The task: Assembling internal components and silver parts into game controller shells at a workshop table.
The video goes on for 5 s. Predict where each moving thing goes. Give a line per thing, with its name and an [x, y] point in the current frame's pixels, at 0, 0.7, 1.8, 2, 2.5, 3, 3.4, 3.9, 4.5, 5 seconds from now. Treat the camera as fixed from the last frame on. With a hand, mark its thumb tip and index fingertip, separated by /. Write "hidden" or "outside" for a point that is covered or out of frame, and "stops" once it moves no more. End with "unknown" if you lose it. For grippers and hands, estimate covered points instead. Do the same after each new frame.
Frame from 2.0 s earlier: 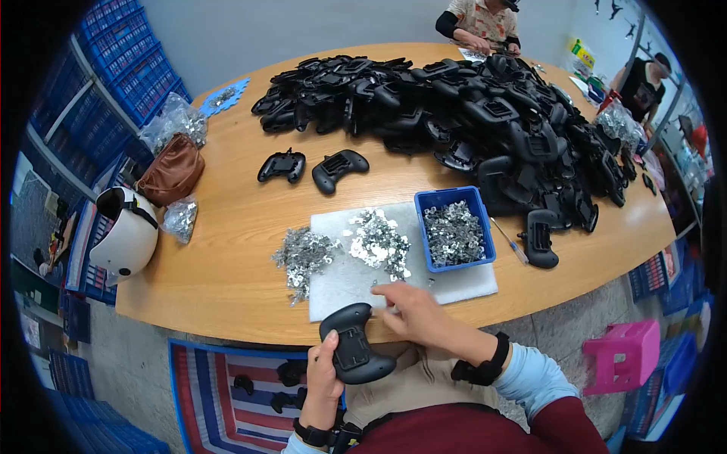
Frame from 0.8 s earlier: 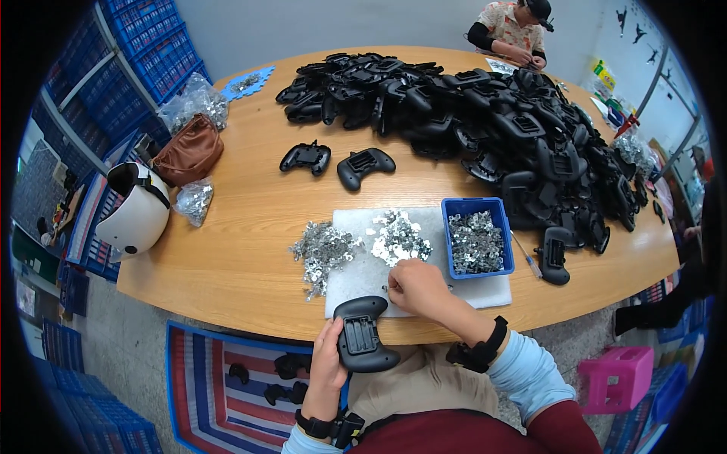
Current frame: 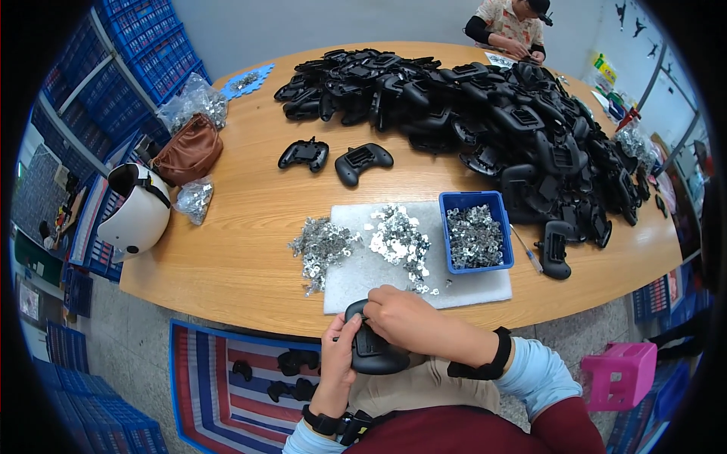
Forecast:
black game controller shell: [370, 339] [383, 341] [379, 350] [374, 357] [329, 379] hidden hidden hidden hidden hidden
black game controller shell: [303, 153] [303, 153] [303, 153] [303, 153] [303, 153] [303, 153] [310, 158] [314, 201] [386, 345] [388, 338]
left hand: [357, 316]/[360, 310] [365, 322]/[371, 315] [358, 333]/[366, 329] [353, 339]/[359, 336] [310, 366]/[318, 360] [226, 274]/[221, 272] [297, 172]/[307, 150] [315, 227]/[323, 211] [377, 337]/[390, 330] [382, 334]/[389, 321]
right hand: [375, 326]/[376, 318] [389, 329]/[390, 297] [380, 339]/[377, 310] [373, 345]/[369, 316] [356, 367]/[347, 331] [407, 333]/[399, 320] [454, 313]/[446, 299] [420, 279]/[413, 264] [400, 338]/[395, 335] [451, 290]/[454, 288]

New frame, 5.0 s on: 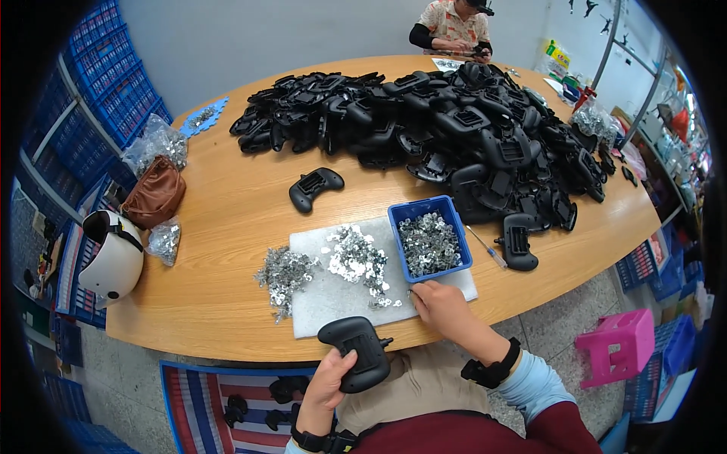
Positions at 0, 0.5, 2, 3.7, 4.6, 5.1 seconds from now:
black game controller shell: [358, 353] [373, 345] [373, 344] [373, 352] [369, 359] [366, 350]
left hand: [353, 350]/[360, 336] [371, 343]/[371, 330] [376, 342]/[371, 325] [375, 350]/[367, 327] [360, 346]/[370, 342] [355, 341]/[364, 348]
right hand: [416, 298]/[419, 296] [402, 316]/[403, 310] [396, 342]/[390, 331] [388, 336]/[379, 315] [378, 347]/[373, 324] [380, 338]/[372, 314]

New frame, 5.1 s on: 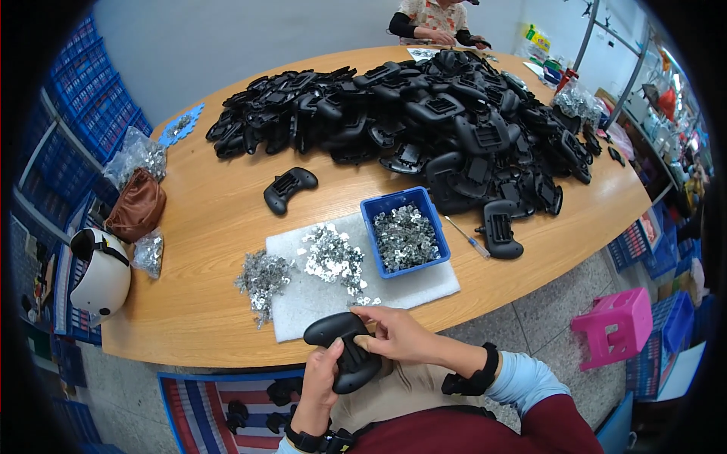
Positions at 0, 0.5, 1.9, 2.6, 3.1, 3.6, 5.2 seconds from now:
black game controller shell: [346, 351] [321, 357] [388, 300] [395, 258] [353, 271] [337, 315] [373, 328]
blue bin of silver parts: [406, 232] [406, 232] [403, 230] [387, 200] stops
small bunch of silver metal parts: hidden hidden hidden hidden [404, 228] [411, 257] [411, 257]
left hand: [337, 341]/[348, 348] [308, 350]/[318, 342] [382, 289]/[381, 278] [392, 246]/[393, 250] [349, 261]/[351, 258] [330, 305]/[331, 298] [369, 311]/[367, 302]
right hand: [361, 338]/[353, 313] [361, 307]/[361, 301] [408, 242]/[410, 219] [402, 209]/[396, 197] [405, 224]/[410, 221] [426, 256]/[422, 249] [386, 322]/[377, 310]

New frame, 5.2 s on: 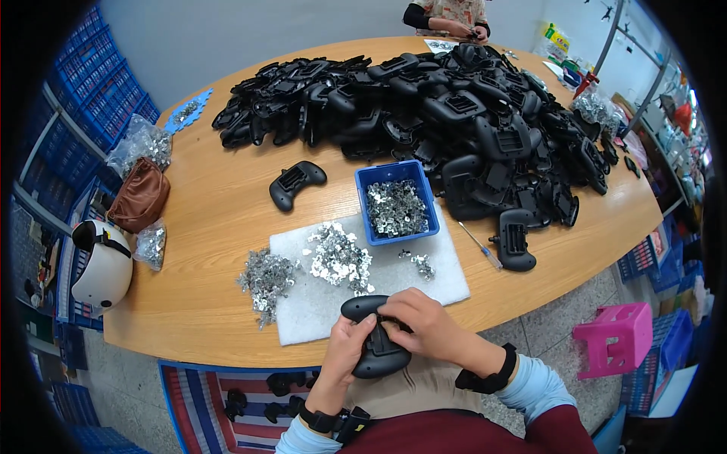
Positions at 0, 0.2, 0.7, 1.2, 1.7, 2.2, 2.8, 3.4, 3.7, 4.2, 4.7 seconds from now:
black game controller shell: [377, 336] [370, 337] [376, 344] [356, 362] [352, 372] [315, 335] [312, 333] [305, 331] [309, 331] stops
left hand: [374, 318]/[372, 307] [367, 318]/[366, 306] [360, 328]/[369, 321] [346, 345]/[357, 338] [351, 379]/[358, 367] [306, 349]/[309, 334] [310, 351]/[299, 339] [300, 348]/[291, 328] [302, 349]/[294, 325] [305, 343]/[298, 326] [311, 344]/[293, 326]
right hand: [391, 331]/[383, 319] [393, 338]/[379, 318] [383, 332]/[381, 301] [363, 351]/[359, 322] [356, 376]/[323, 350] [326, 255]/[329, 253] [344, 229]/[345, 230] [390, 303]/[387, 296] [379, 316]/[377, 309] [387, 299]/[383, 291] [362, 298]/[371, 294]

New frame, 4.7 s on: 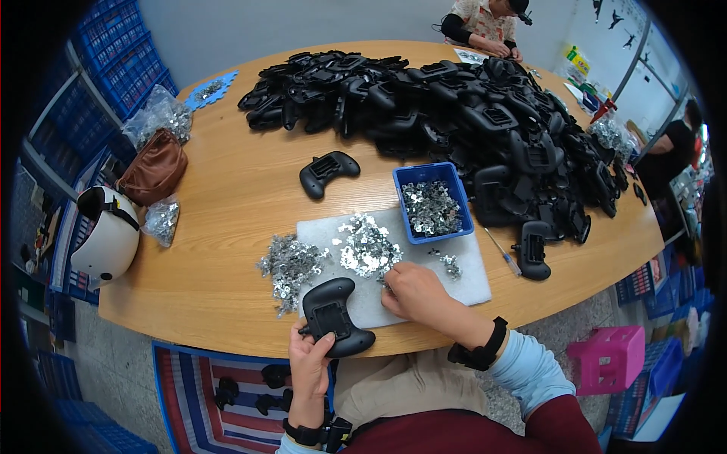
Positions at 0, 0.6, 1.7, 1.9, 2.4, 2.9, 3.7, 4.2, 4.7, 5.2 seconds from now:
black game controller shell: [333, 318] [329, 323] [355, 329] [363, 333] [374, 333] [375, 336] [374, 341] [335, 354] [311, 353] [303, 355]
left hand: [332, 336]/[312, 317] [326, 336]/[312, 326] [343, 329]/[339, 318] [356, 333]/[352, 322] [365, 333]/[361, 322] [368, 338]/[363, 324] [355, 343]/[364, 334] [316, 347]/[329, 338] [295, 353]/[304, 343] [289, 350]/[297, 343]
right hand: [388, 293]/[396, 290] [387, 294]/[392, 289] [371, 322]/[364, 313] [381, 327]/[364, 312] [389, 332]/[376, 312] [389, 335]/[381, 320] [377, 332]/[374, 299] [336, 342]/[330, 310] [339, 250]/[339, 248] [329, 283]/[335, 274]

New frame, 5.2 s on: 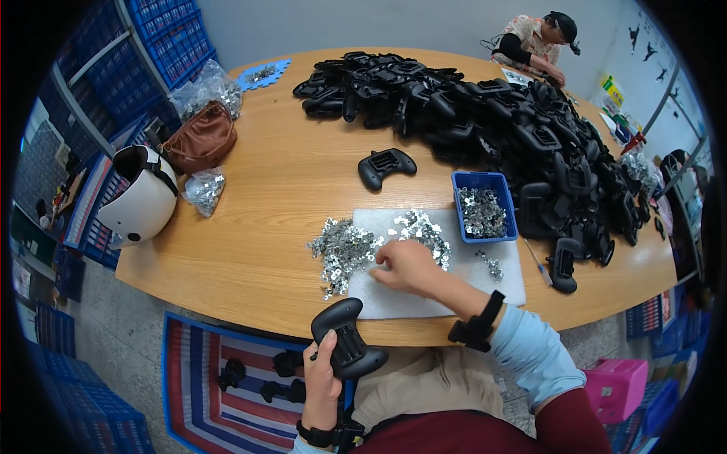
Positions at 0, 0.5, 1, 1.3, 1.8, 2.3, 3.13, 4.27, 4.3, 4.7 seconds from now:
black game controller shell: [344, 339] [341, 337] [380, 338] [390, 338] [398, 340] [399, 333] [407, 341] hidden hidden hidden
left hand: [331, 332]/[339, 327] [326, 329]/[333, 324] [366, 315]/[376, 311] [376, 315]/[386, 310] [383, 316]/[394, 312] [383, 317]/[389, 312] [391, 324]/[395, 318] [356, 189]/[344, 174] [369, 178]/[356, 159] [424, 132]/[429, 90]
right hand: [377, 272]/[383, 265] [408, 293]/[411, 291] [398, 317]/[399, 312] [402, 322]/[400, 315] [408, 321]/[408, 315] [417, 345]/[399, 325] [410, 334]/[413, 301] [478, 278]/[478, 263] [481, 275]/[481, 257] [480, 140]/[469, 115]

